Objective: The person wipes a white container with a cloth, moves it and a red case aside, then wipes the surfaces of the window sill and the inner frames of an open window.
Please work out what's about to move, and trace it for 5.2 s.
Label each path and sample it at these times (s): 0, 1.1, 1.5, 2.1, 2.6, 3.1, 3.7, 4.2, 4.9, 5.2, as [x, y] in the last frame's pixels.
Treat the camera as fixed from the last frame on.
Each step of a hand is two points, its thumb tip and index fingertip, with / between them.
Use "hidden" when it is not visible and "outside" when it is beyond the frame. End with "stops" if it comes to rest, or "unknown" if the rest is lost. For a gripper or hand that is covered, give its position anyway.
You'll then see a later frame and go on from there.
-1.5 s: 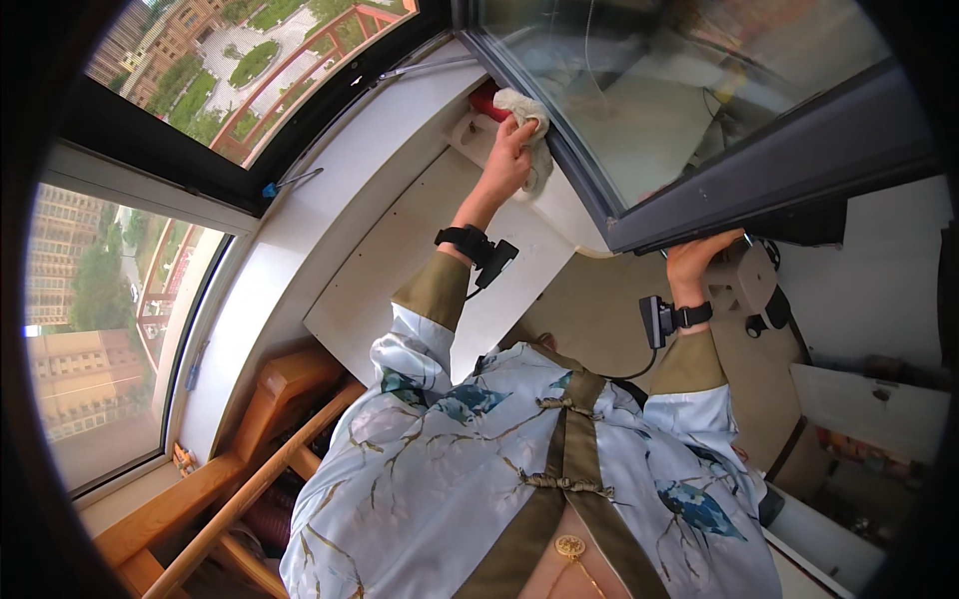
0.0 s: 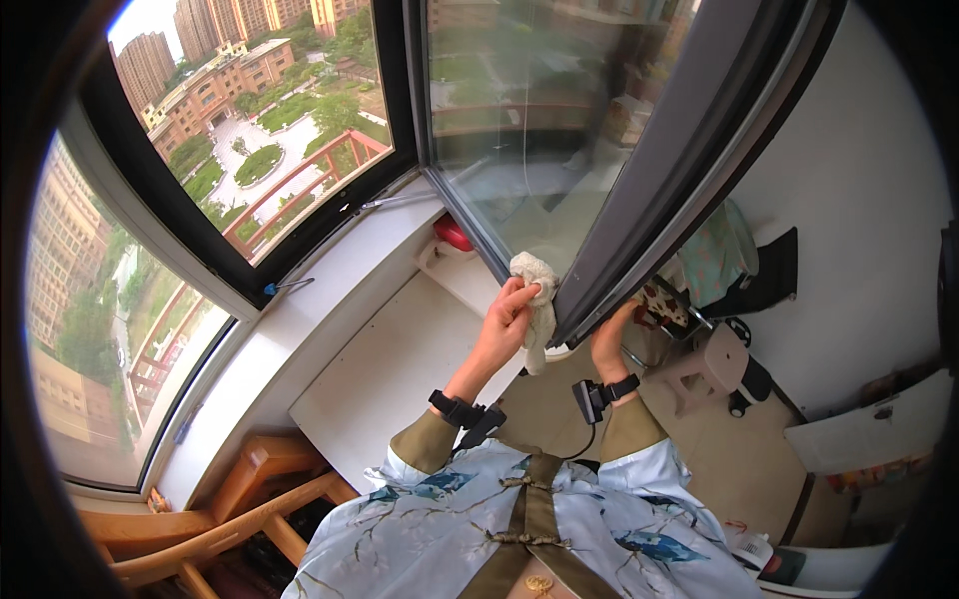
off-white cleaning cloth: [538, 297] [590, 163] [444, 150] [524, 268] [506, 318] [443, 384] [253, 344] [263, 352] [283, 330] [296, 329]
left hand: [531, 306]/[542, 286] [566, 191]/[587, 163] [461, 160]/[456, 144] [525, 292]/[532, 269] [510, 337]/[518, 319] [436, 392]/[439, 377] [243, 352]/[236, 338] [242, 390]/[226, 386] [253, 399]/[227, 398] [253, 401]/[226, 399]
right hand: [633, 302]/[617, 273] [656, 318]/[648, 292] [663, 323]/[652, 299] [660, 317]/[647, 291] [621, 298]/[598, 269] [606, 296]/[578, 278] [407, 387]/[408, 392] [301, 383]/[300, 377] [300, 351]/[290, 341] [297, 301]/[294, 292]

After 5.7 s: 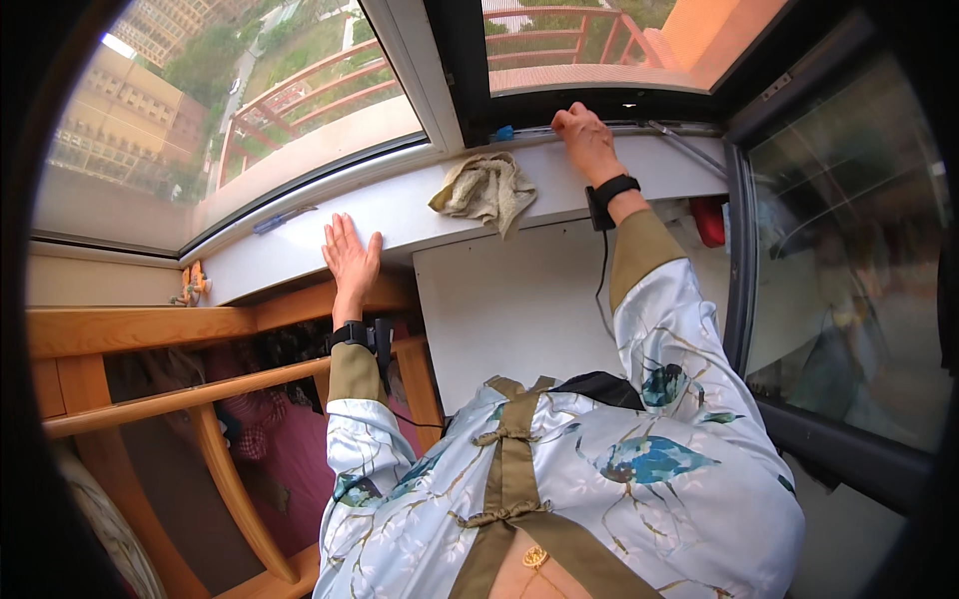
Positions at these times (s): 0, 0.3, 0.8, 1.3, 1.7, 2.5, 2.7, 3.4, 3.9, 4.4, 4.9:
off-white cleaning cloth: [484, 190] [484, 190] [506, 172] [672, 169] [626, 164] [689, 108] [679, 108] [508, 108] [537, 119] [689, 106] [683, 108]
right hand: [560, 133]/[557, 131] [557, 129]/[554, 123] [504, 210]/[497, 182] [664, 176]/[680, 155] [608, 196]/[619, 155] [694, 100]/[700, 90] [685, 100]/[688, 92] [512, 96]/[502, 84] [555, 101]/[540, 91] [709, 91]/[704, 83] [699, 103]/[701, 94]

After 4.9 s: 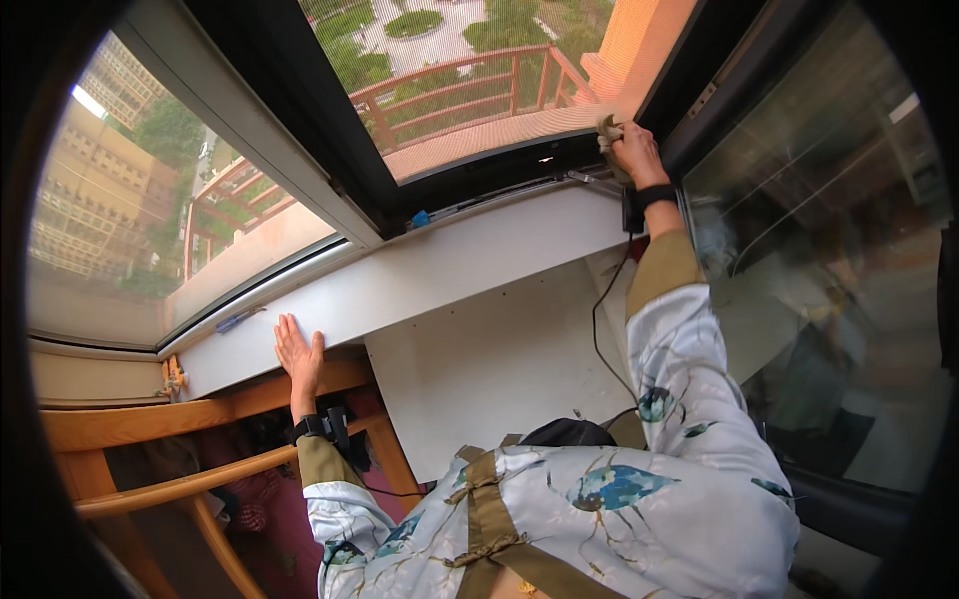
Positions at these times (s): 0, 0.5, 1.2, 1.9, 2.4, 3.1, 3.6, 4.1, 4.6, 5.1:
off-white cleaning cloth: [608, 141] [628, 178] [627, 171] [560, 194] [497, 233] [312, 336] [294, 307] [251, 322] [336, 274] [305, 293]
right hand: [624, 132]/[625, 122] [647, 167]/[642, 170] [655, 157]/[647, 150] [566, 200]/[573, 180] [512, 250]/[498, 230] [329, 305]/[328, 299] [381, 299]/[372, 268] [380, 303]/[372, 272] [377, 304]/[368, 270] [392, 301]/[381, 274]

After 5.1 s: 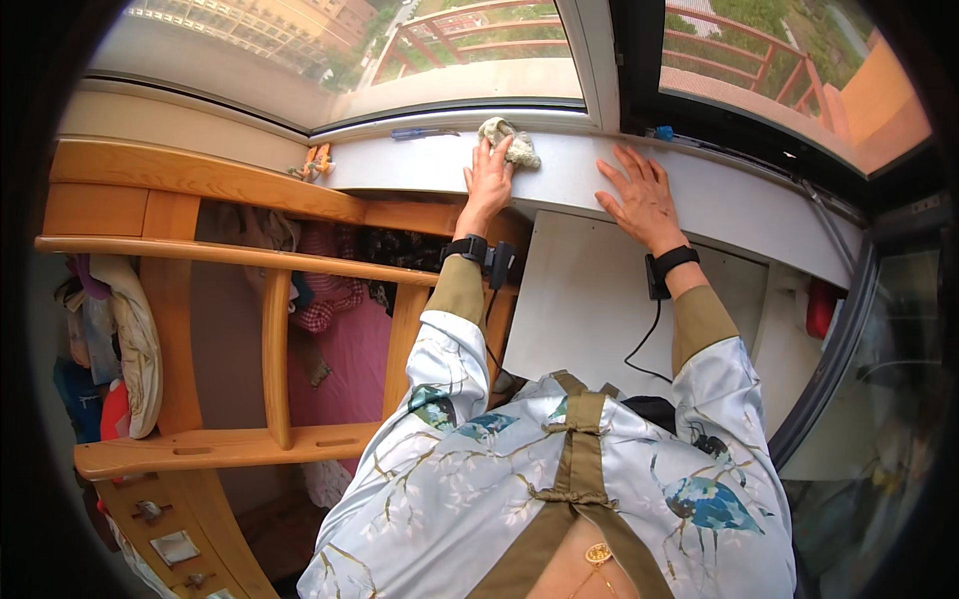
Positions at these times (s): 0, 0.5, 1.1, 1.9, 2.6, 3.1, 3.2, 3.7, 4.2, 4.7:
off-white cleaning cloth: [509, 142] [586, 148] [578, 146] [564, 143] [634, 164] [511, 107] [517, 106] [534, 23] outside [583, 126]
left hand: [511, 166]/[509, 139] [577, 170]/[587, 145] [566, 164]/[575, 139] [549, 161]/[559, 136] [620, 185]/[633, 157] [514, 119]/[505, 101] [515, 115]/[510, 98] [542, 39]/[535, 13] outside [579, 131]/[593, 115]
right hand: [603, 193]/[605, 164] [613, 199]/[624, 156] [658, 199]/[680, 168] [749, 165]/[721, 174] [693, 212]/[717, 202] [688, 213]/[714, 205] [690, 213]/[715, 206] [688, 216]/[712, 207] stops

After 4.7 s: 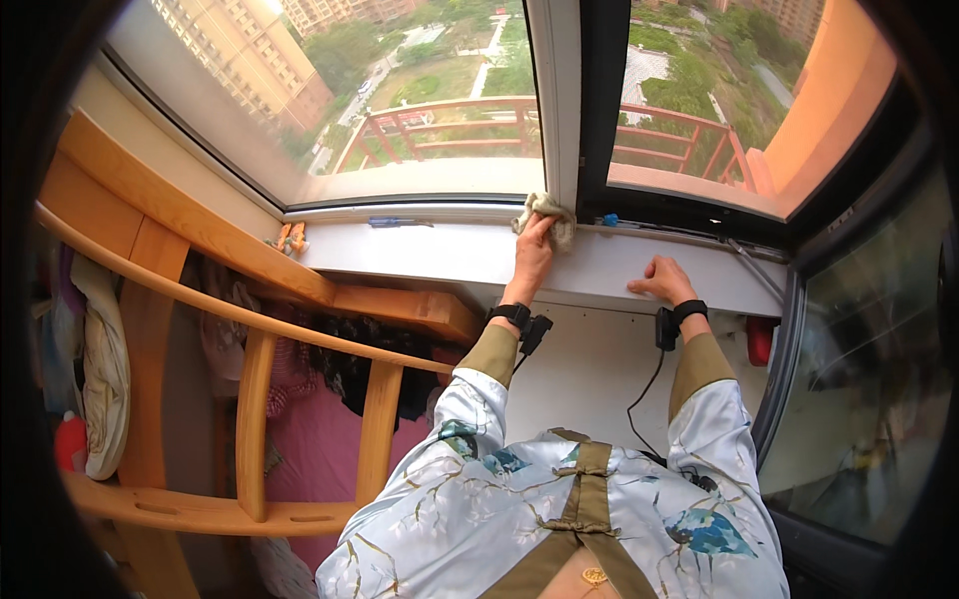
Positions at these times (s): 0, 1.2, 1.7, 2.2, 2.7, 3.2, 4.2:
off-white cleaning cloth: [548, 219] [544, 43] [555, 217] [507, 205] [481, 212] [483, 215] [411, 244]
left hand: [545, 222]/[557, 208] [526, 55]/[529, 21] [538, 219]/[546, 204] [480, 193]/[486, 180] [473, 189]/[439, 192] [473, 188]/[442, 193] [416, 253]/[417, 243]

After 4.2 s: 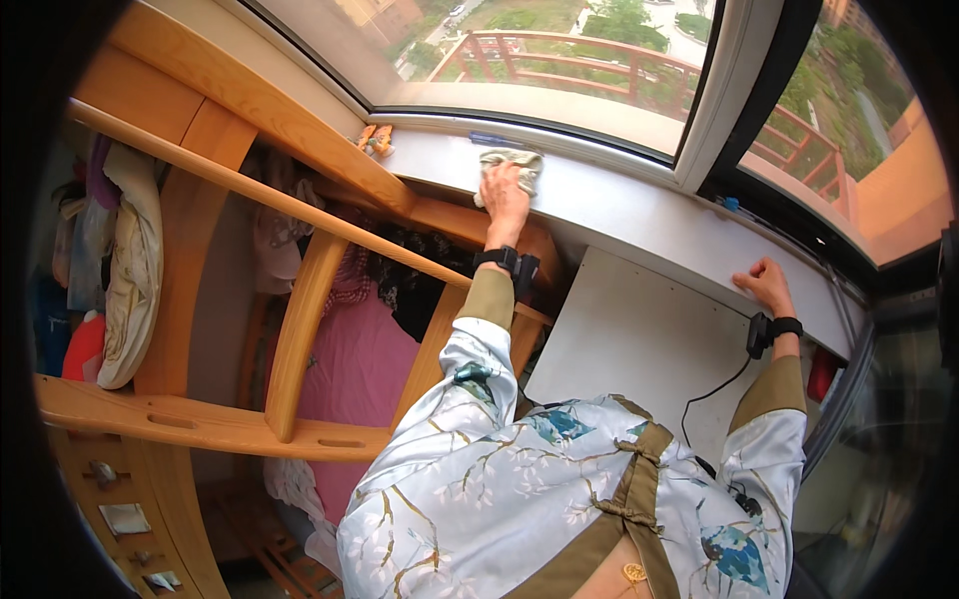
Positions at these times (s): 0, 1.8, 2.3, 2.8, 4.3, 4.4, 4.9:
off-white cleaning cloth: [512, 169] [542, 142] [446, 125] [630, 164] [679, 191] [684, 188] [675, 203]
left hand: [516, 180]/[519, 169] [558, 156]/[560, 146] [457, 120]/[451, 114] [624, 184]/[626, 162] [668, 186]/[674, 174] [671, 175]/[677, 162] [665, 184]/[670, 175]

